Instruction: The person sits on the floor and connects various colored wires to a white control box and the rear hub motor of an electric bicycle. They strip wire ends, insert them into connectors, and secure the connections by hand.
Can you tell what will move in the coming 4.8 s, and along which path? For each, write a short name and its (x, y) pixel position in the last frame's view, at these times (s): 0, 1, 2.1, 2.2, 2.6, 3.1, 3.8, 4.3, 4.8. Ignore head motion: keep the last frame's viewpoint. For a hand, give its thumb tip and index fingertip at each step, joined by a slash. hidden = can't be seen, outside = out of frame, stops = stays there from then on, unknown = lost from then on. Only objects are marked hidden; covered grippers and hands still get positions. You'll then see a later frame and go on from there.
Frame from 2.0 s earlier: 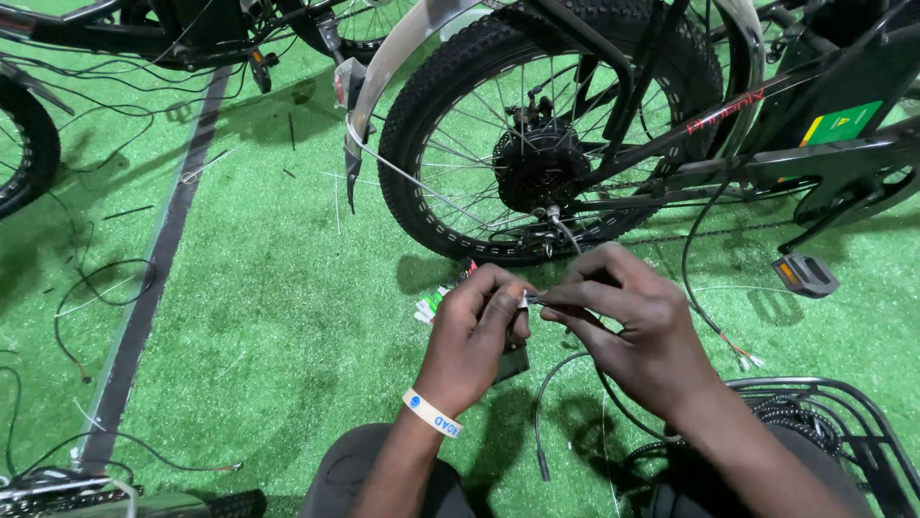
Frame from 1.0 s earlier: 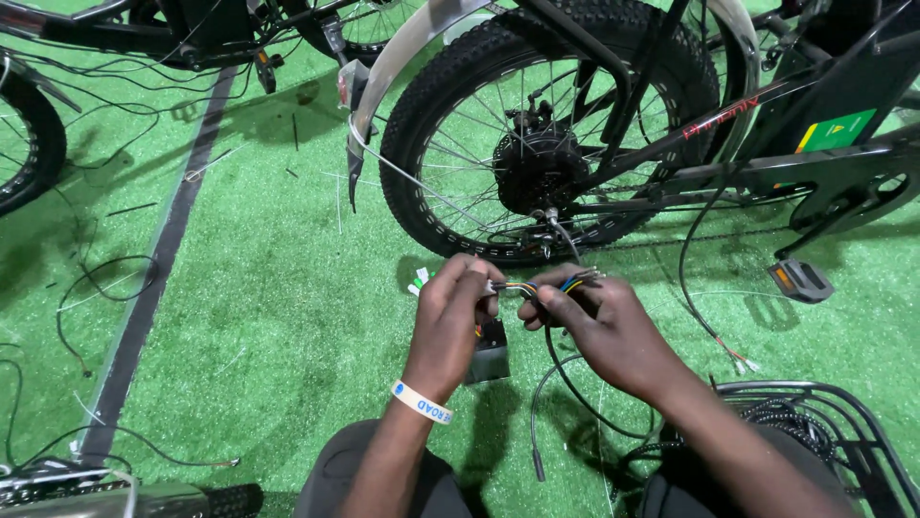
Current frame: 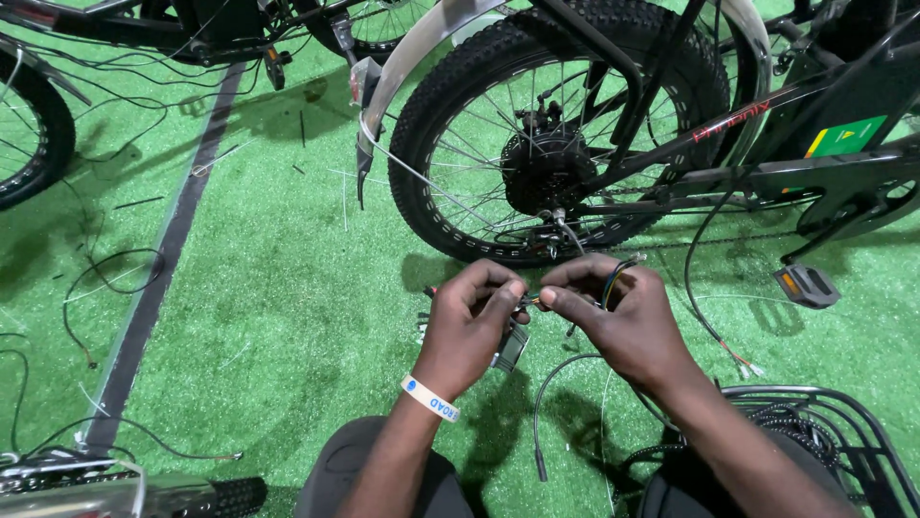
controller box with colored wires and connectors: (507, 342) (505, 362) (511, 319) (495, 308) (446, 301) (430, 275) (477, 333) (464, 309) (441, 300)
black motor cable: (607, 363) (591, 396) (611, 376) (611, 373) (583, 371) (583, 360) (585, 403) (548, 395) (515, 426)
left hand: (513, 289)/(524, 288) (495, 260)/(495, 261) (478, 260)/(481, 259) (466, 251)/(464, 253) (398, 228)/(396, 226) (377, 233)/(382, 228) (460, 259)/(471, 266) (413, 249)/(425, 249) (378, 248)/(386, 242)
right hand: (544, 302)/(548, 284) (506, 321)/(509, 301) (552, 290)/(563, 264) (572, 259)/(555, 263) (594, 249)/(568, 277) (593, 259)/(601, 241) (548, 289)/(529, 298) (516, 345)/(513, 325) (485, 417)/(486, 335)

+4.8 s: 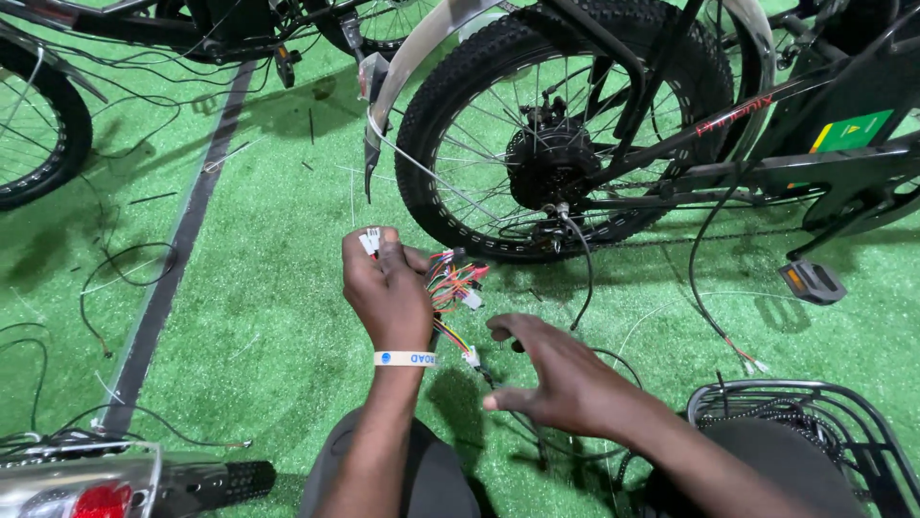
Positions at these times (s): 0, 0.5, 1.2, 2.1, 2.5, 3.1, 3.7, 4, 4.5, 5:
controller box with colored wires and connectors: (447, 292) (426, 281) (511, 304) (513, 314) (505, 328) (515, 330) (502, 326) (477, 310) (483, 319) (505, 349)
black motor cable: (520, 417) (534, 437) (588, 366) (592, 370) (581, 366) (590, 362) (581, 360) (579, 358) (602, 361) (624, 394)
left hand: (385, 240)/(393, 234) (346, 235)/(353, 230) (535, 293)/(512, 258) (531, 288)/(506, 263) (536, 278)/(507, 264) (534, 290)/(515, 267) (528, 281)/(502, 260) (486, 257)/(460, 250) (487, 252)/(485, 250) (500, 300)/(532, 272)
right hand: (491, 408)/(492, 328) (472, 394)/(458, 371) (571, 297)/(571, 278) (574, 288)/(565, 282) (568, 300)/(565, 289) (575, 301)/(573, 285) (581, 277)/(567, 272) (576, 319)/(561, 278) (604, 248)/(603, 232) (562, 303)/(544, 318)

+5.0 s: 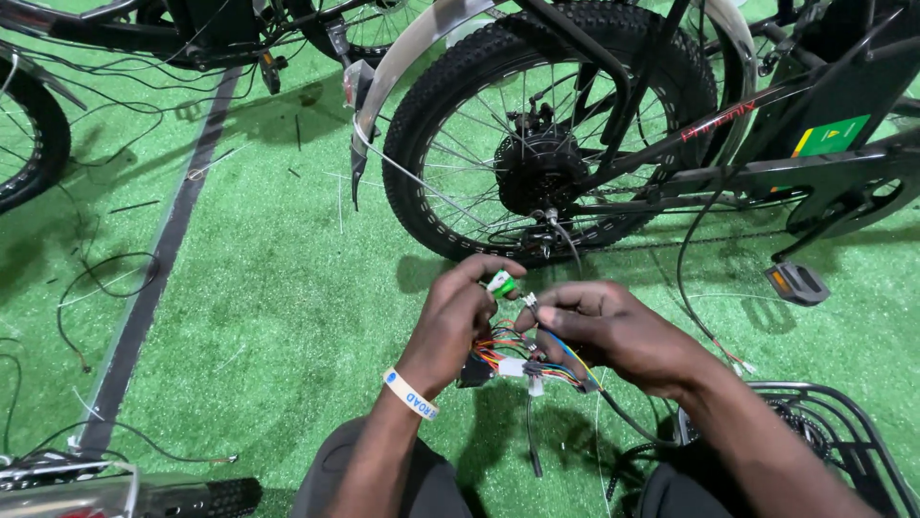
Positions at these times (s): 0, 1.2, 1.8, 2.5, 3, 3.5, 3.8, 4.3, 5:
controller box with colored wires and connectors: (489, 357) (514, 353) (532, 352) (488, 333) (490, 374) (493, 366) (495, 366) (497, 354) (503, 359)
black motor cable: (607, 400) (636, 395) (627, 392) (564, 383) (591, 377) (592, 382) (586, 389) (587, 391) (618, 392)
left hand: (484, 308)/(515, 278) (523, 312)/(517, 281) (527, 304)/(522, 293) (468, 270)/(467, 253) (504, 302)/(506, 283) (502, 300)/(507, 283) (502, 303)/(510, 284) (492, 301)/(510, 276) (499, 304)/(515, 289)
right hand: (544, 310)/(527, 324) (538, 304)/(538, 291) (548, 298)/(544, 297) (580, 276)/(558, 279) (562, 285)/(538, 275) (560, 287)/(553, 277) (554, 301)/(546, 291) (555, 299)/(556, 287) (552, 309)/(549, 294)

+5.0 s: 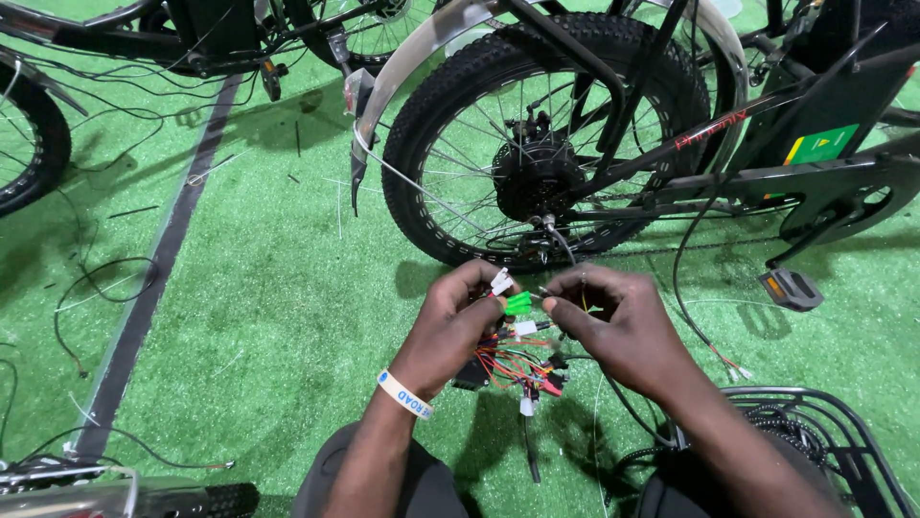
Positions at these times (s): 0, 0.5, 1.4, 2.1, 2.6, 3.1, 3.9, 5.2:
controller box with colored wires and connectors: (503, 361) (506, 363) (510, 376) (524, 376) (522, 376) (509, 354) (505, 361) (502, 370)
black motor cable: (618, 394) (635, 407) (578, 331) (593, 327) (630, 407) (605, 373) (621, 386) (623, 380)
left hand: (500, 307)/(516, 292) (501, 315)/(517, 302) (514, 325)/(515, 318) (524, 319)/(523, 315) (529, 311)/(532, 304) (498, 293)/(509, 277) (495, 297)/(506, 278) (512, 311)/(501, 277)
right hand: (552, 312)/(549, 297) (555, 317)/(548, 310) (544, 317)/(542, 326) (549, 312)/(549, 323) (551, 311)/(547, 312) (576, 288)/(571, 276) (559, 308)/(548, 302) (554, 313)/(553, 311)

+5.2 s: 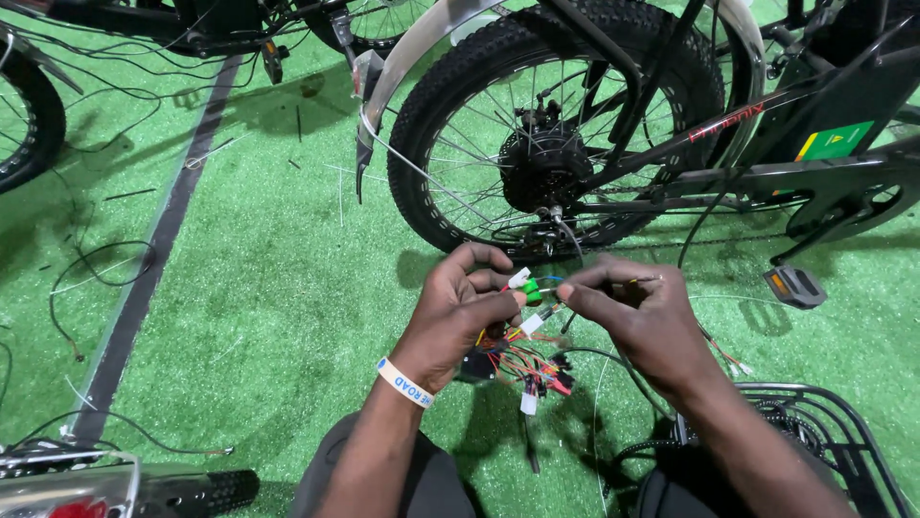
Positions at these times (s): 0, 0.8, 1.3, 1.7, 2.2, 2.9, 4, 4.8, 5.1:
controller box with colored wires and connectors: (507, 360) (513, 370) (523, 378) (510, 367) (498, 343) (509, 370) (519, 385) (526, 351) (497, 333)
black motor cable: (630, 371) (580, 324) (578, 333) (607, 385) (605, 351) (637, 387) (571, 348) (583, 342) (584, 349)
left hand: (519, 301)/(507, 266) (518, 317)/(509, 284) (521, 324)/(506, 297) (513, 307)/(494, 275) (486, 283)/(476, 263) (517, 315)/(503, 276) (513, 334)/(510, 301) (521, 293)/(510, 270) (487, 267)/(475, 250)
right hand: (562, 303)/(560, 301) (547, 313)/(555, 328) (554, 327)/(557, 333) (549, 304)/(544, 309) (600, 261)/(600, 238) (564, 322)/(558, 328) (550, 332)/(549, 337) (554, 289)/(556, 277) (558, 319)/(555, 289)

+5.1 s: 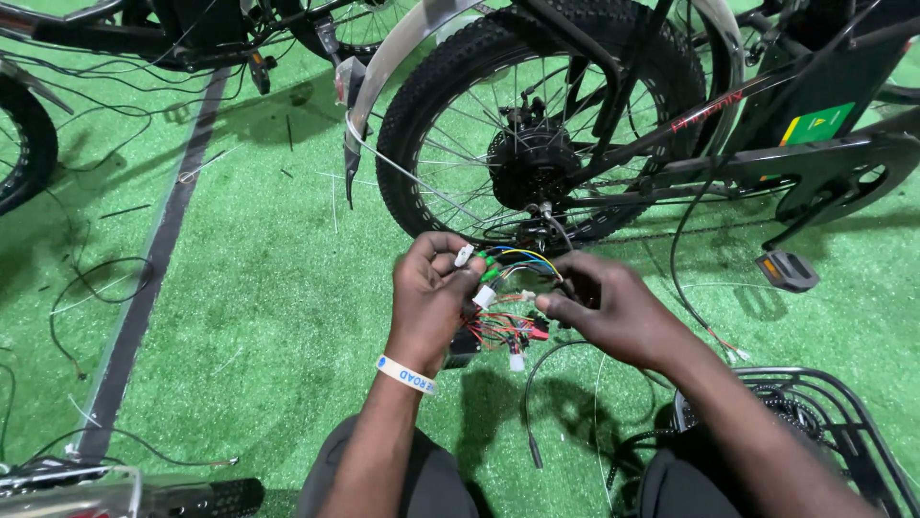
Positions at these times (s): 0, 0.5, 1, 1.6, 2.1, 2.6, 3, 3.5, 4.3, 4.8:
controller box with colored wires and connectors: (489, 328) (515, 352) (575, 330) (475, 328) (433, 252) (614, 99) outside outside outside outside
black motor cable: (575, 340) (584, 299) (621, 331) (607, 298) (733, 155) outside outside outside outside outside
left hand: (476, 264)/(464, 247) (518, 292)/(508, 275) (549, 295)/(562, 316) (450, 253)/(464, 245) (413, 196)/(424, 211) (562, 35)/(596, 52) outside outside outside outside
right hand: (548, 311)/(545, 282) (532, 312)/(531, 282) (602, 273)/(592, 260) (606, 313)/(600, 306) (776, 167)/(745, 217) (647, 3)/outside outside outside outside outside

